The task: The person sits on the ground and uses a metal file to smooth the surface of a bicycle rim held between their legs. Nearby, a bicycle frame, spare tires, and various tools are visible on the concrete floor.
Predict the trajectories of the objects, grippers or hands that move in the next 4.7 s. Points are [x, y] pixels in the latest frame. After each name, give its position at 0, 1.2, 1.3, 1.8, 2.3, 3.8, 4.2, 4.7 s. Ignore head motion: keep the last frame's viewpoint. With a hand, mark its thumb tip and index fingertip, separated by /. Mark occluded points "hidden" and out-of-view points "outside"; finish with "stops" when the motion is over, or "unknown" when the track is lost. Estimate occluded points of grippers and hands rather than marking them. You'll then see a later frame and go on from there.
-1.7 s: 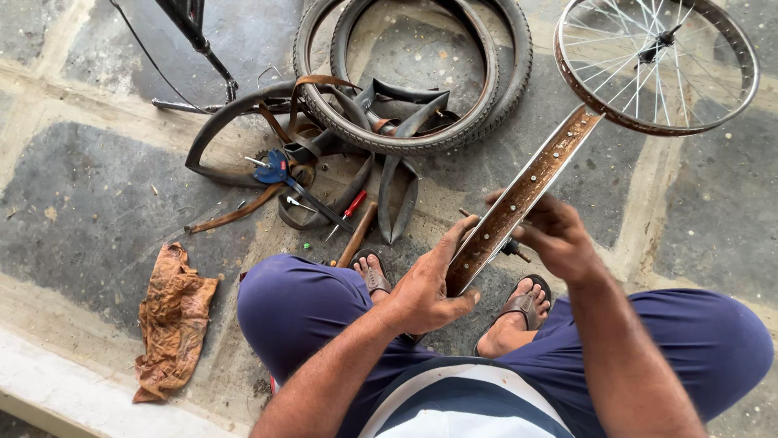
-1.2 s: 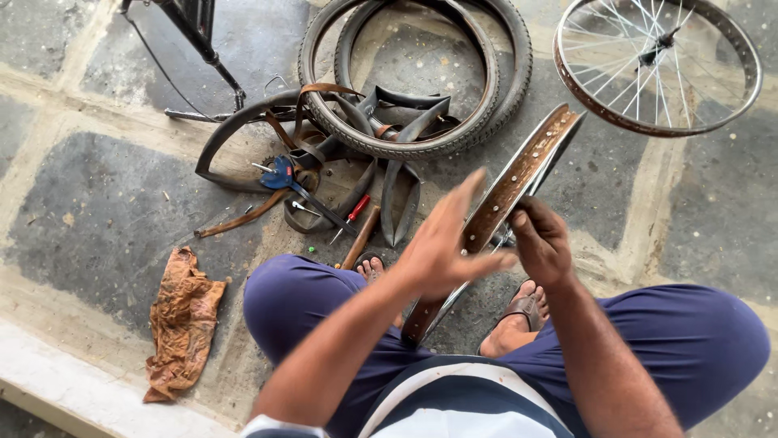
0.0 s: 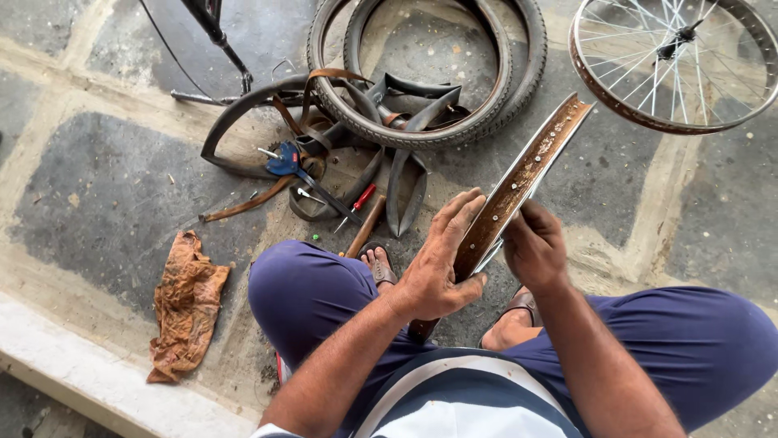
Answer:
rusty spoked bicycle wheel rim: [501, 209] [501, 212] [504, 211] [492, 208] [494, 204] [487, 226] [493, 217] [495, 219]
left hand: [480, 279]/[476, 197] [496, 284]/[472, 200] [501, 287]/[477, 201] [493, 276]/[467, 195] [496, 275]/[470, 195] [508, 222]/[493, 133] [487, 280]/[474, 192] [495, 285]/[481, 195]
right hand: [512, 215]/[498, 209] [495, 232]/[500, 212] [495, 219]/[515, 214] [503, 215]/[489, 207] [489, 214]/[510, 211] [506, 233]/[500, 225] [525, 242]/[528, 227] [507, 233]/[511, 206]

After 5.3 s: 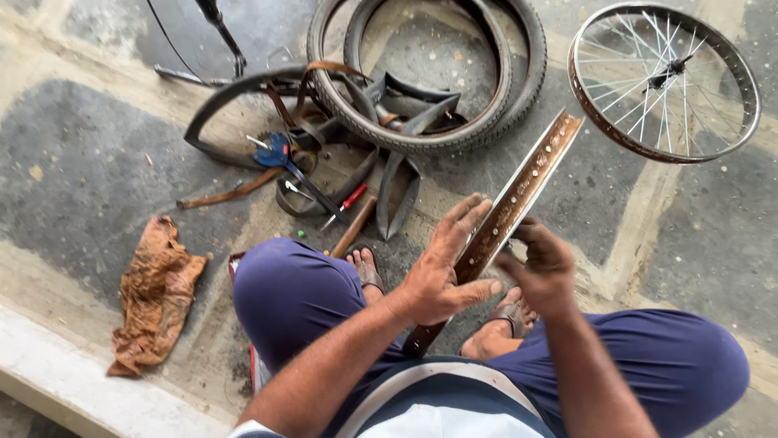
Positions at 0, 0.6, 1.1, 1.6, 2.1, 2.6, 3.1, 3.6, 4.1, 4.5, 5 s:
rusty spoked bicycle wheel rim: [496, 229] [498, 228] [501, 228] [495, 232] [485, 238] [479, 238] [486, 232] [487, 225] stops
left hand: [498, 289]/[484, 202] [500, 288]/[486, 203] [499, 287]/[486, 203] [496, 290]/[484, 207] [493, 281]/[470, 202] [491, 281]/[460, 198] [494, 280]/[468, 199] [491, 277]/[465, 195] [492, 278]/[469, 196] stops
right hand: [503, 253]/[509, 237] [492, 234]/[504, 222] [482, 232]/[489, 221] [492, 251]/[490, 224] [478, 245]/[474, 218] [487, 234]/[494, 224] [494, 241]/[491, 216] [494, 234]/[501, 223] [483, 245]/[488, 212] [490, 227]/[505, 216] [506, 229]/[493, 211]

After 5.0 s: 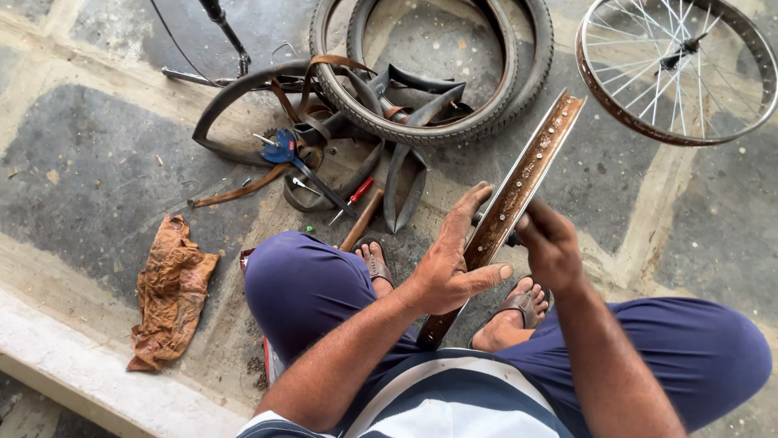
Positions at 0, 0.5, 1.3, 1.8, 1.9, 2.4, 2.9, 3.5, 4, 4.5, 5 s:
rusty spoked bicycle wheel rim: [502, 217] [503, 221] [497, 220] [502, 218] [498, 220] [494, 220] [491, 216] stops
left hand: [506, 274]/[482, 191] [509, 275]/[483, 192] [508, 246]/[503, 154] [488, 286]/[486, 202] [492, 286]/[484, 201] [495, 284]/[478, 201] [495, 284]/[478, 199] stops
right hand: [517, 222]/[502, 205] [498, 222]/[510, 205] [505, 235]/[497, 222] [512, 220]/[499, 210] [509, 221]/[494, 208] [489, 229]/[505, 229] [496, 240]/[489, 209] [499, 225]/[486, 202] [486, 226]/[503, 225] [489, 241]/[479, 215] [490, 230]/[494, 217]

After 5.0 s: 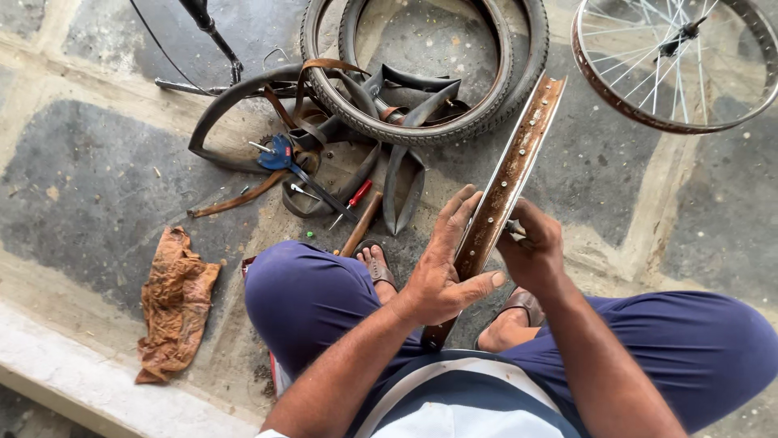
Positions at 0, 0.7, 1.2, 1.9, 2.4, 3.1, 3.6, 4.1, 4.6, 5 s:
rusty spoked bicycle wheel rim: [495, 209] [500, 209] [497, 207] [489, 215] [496, 211] [493, 214] [502, 207] [494, 217] [495, 225] [490, 217]
left hand: [500, 280]/[476, 194] [506, 281]/[483, 194] [503, 284]/[483, 195] [523, 225]/[489, 137] [490, 268]/[479, 180] [502, 276]/[476, 188] [513, 277]/[484, 186] [513, 271]/[482, 187] [513, 275]/[486, 192] [509, 269]/[480, 187]
right hand: [494, 226]/[498, 213] [497, 214]/[518, 219] [507, 233]/[491, 206] [512, 223]/[501, 218] [506, 220]/[504, 203] [482, 211]/[507, 213] [514, 231]/[493, 209] [478, 211]/[480, 190] [499, 232]/[492, 209] [508, 235]/[507, 214]

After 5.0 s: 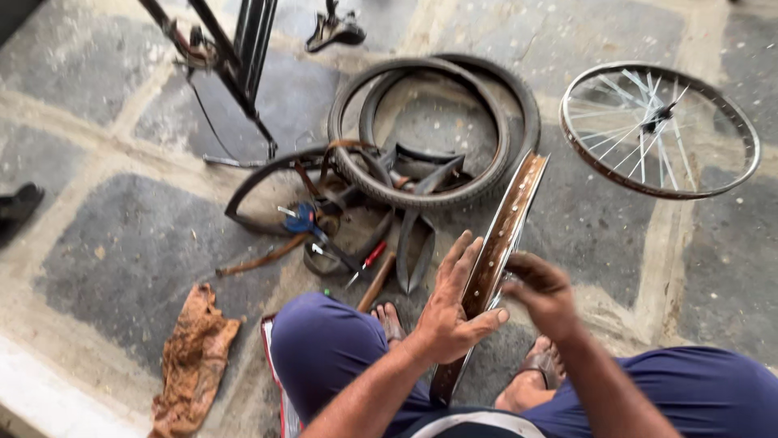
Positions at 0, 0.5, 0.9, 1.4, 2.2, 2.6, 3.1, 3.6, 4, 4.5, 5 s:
left hand: [508, 318]/[477, 242] [500, 318]/[475, 239] [501, 318]/[476, 239] [505, 306]/[476, 231] [487, 311]/[469, 238] [484, 317]/[467, 244] [488, 317]/[465, 246] [495, 323]/[474, 249] [501, 325]/[475, 250] [497, 315]/[468, 243] [496, 317]/[468, 244]
right hand: [508, 289]/[507, 268] [482, 276]/[491, 252] [484, 267]/[492, 257] [495, 274]/[492, 251] [497, 271]/[494, 254] [496, 266]/[479, 258] [473, 274]/[496, 272] [507, 280]/[484, 266] [485, 280]/[496, 262] [498, 280]/[491, 262] [494, 290]/[490, 253]

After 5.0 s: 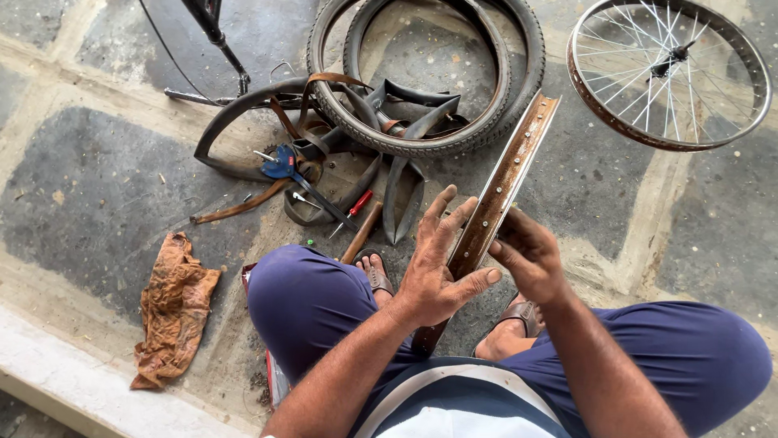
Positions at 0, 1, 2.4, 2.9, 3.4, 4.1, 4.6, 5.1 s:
rusty spoked bicycle wheel rim: [486, 219] [489, 220] [492, 222] [491, 219] [486, 221] [484, 224] [487, 222] [503, 216]
left hand: [498, 279]/[471, 202] [499, 280]/[473, 204] [504, 284]/[477, 204] [502, 283]/[474, 205] [499, 275]/[467, 194] [481, 279]/[468, 198] [484, 277]/[464, 196] [509, 256]/[491, 173]
right hand: [495, 250]/[493, 211] [486, 242]/[487, 221] [501, 235]/[490, 219] [488, 244]/[489, 218] [494, 244]/[499, 224] [496, 226]/[487, 210] [483, 220]/[497, 203] [535, 187]/[530, 184]

